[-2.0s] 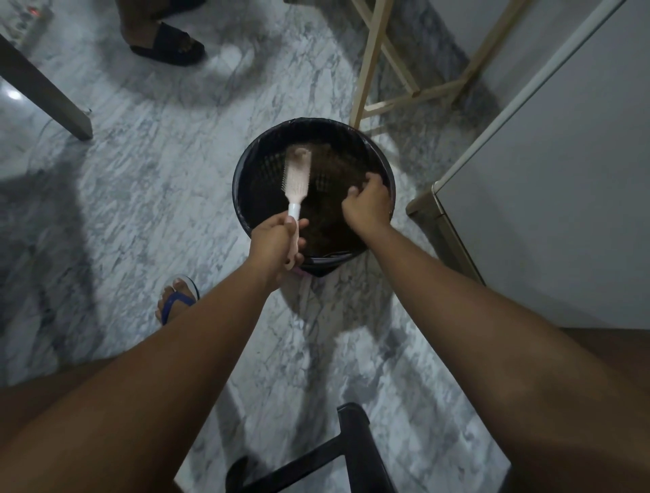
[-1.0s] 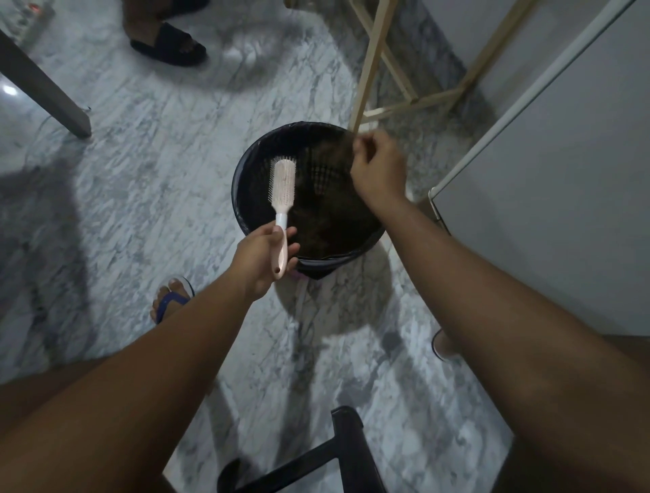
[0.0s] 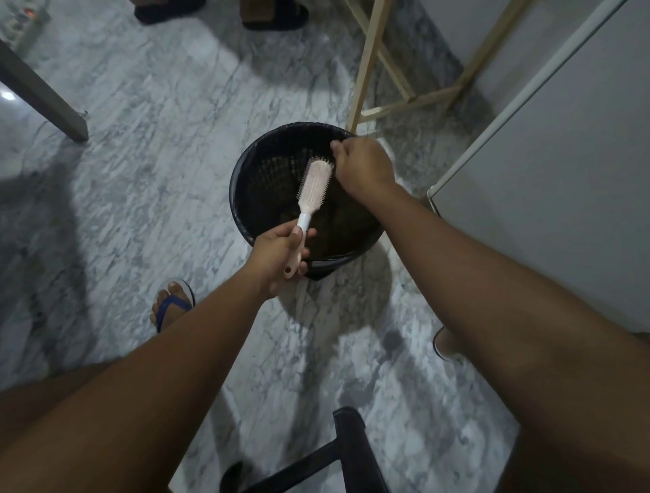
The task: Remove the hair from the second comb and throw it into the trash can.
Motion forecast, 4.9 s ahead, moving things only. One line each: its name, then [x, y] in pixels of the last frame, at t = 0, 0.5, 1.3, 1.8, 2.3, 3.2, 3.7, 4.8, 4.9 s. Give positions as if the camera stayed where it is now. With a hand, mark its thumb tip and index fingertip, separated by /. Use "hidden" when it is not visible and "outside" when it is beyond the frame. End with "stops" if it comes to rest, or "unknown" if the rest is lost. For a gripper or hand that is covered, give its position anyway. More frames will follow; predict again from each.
pink hairbrush: [306, 215] [296, 212] [296, 207] [297, 208] [303, 212] [298, 201] [302, 202] [296, 211] [293, 209]
left hand: [300, 231]/[309, 224] [291, 231]/[298, 220] [291, 227]/[298, 216] [290, 228]/[298, 215] [297, 233]/[304, 219] [294, 222]/[301, 211] [297, 219]/[304, 212] [290, 231]/[297, 221] [288, 228]/[294, 219]
right hand: [336, 139]/[342, 161] [321, 169]/[333, 149] [320, 169]/[320, 147] [322, 155]/[321, 160] [300, 163]/[321, 149] [341, 162]/[335, 174] [314, 178]/[322, 196] [348, 132]/[341, 145] [351, 137]/[342, 150]

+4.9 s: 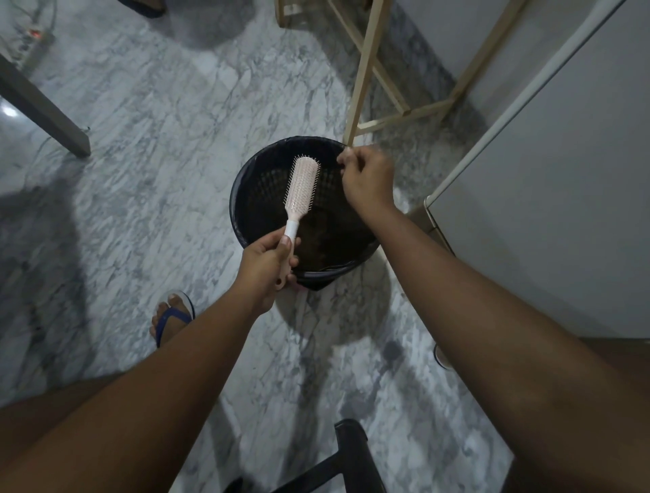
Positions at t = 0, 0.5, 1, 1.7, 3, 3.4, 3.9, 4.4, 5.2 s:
right hand: [348, 151]/[339, 164] [330, 174]/[332, 184] [318, 170]/[327, 172] [319, 185]/[324, 202] [310, 166]/[317, 162] [354, 147]/[343, 159] [314, 178]/[324, 207] [299, 194]/[313, 195] [323, 147]/[323, 157]

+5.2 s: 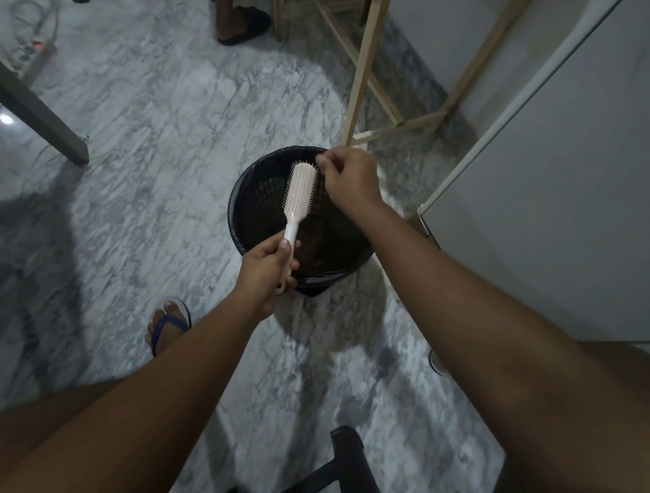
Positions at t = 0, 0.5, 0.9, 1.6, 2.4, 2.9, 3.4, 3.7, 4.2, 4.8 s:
pink hairbrush: [292, 225] [293, 218] [294, 219] [304, 226] [296, 223] [278, 215] [262, 201] [285, 215] [270, 225] [284, 227]
left hand: [285, 244]/[292, 232] [287, 236]/[297, 230] [287, 239]/[300, 235] [294, 244]/[305, 234] [287, 245]/[299, 236] [270, 235]/[282, 229] [261, 224]/[273, 217] [277, 235]/[288, 224] [266, 245]/[272, 235] [275, 246]/[284, 232]
right hand: [320, 157]/[320, 167] [328, 183]/[326, 183] [317, 196]/[318, 193] [333, 148]/[322, 163] [336, 160]/[325, 170] [344, 155]/[341, 166] [337, 245]/[337, 243] [315, 172]/[316, 177] [342, 130]/[346, 168] [302, 161]/[301, 180]

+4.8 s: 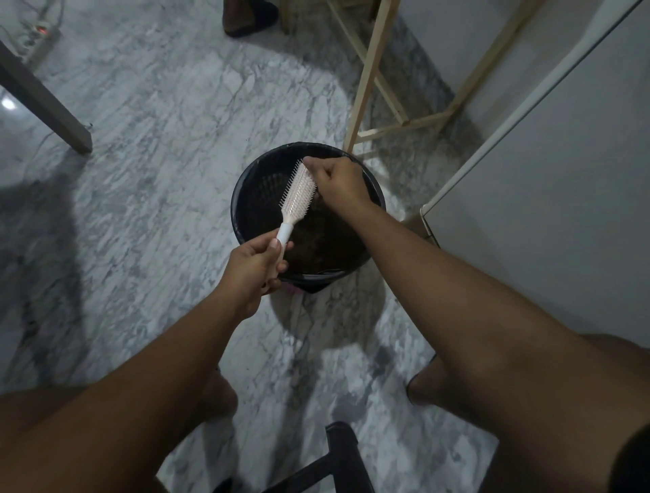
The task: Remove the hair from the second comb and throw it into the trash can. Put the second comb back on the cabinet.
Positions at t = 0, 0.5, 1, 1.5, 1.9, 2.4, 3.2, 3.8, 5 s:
pink hairbrush: [287, 224] [272, 220] [277, 209] [284, 221] [285, 231] [300, 229] outside hidden hidden
left hand: [278, 242]/[287, 229] [267, 240]/[274, 229] [275, 232]/[281, 221] [277, 240]/[286, 230] [282, 247]/[288, 238] [297, 244]/[304, 236] outside unknown
right hand: [307, 158]/[306, 177] [324, 207]/[326, 216] [328, 194]/[323, 194] [326, 214]/[316, 202] [315, 222]/[319, 186] [320, 232]/[330, 195] outside unknown

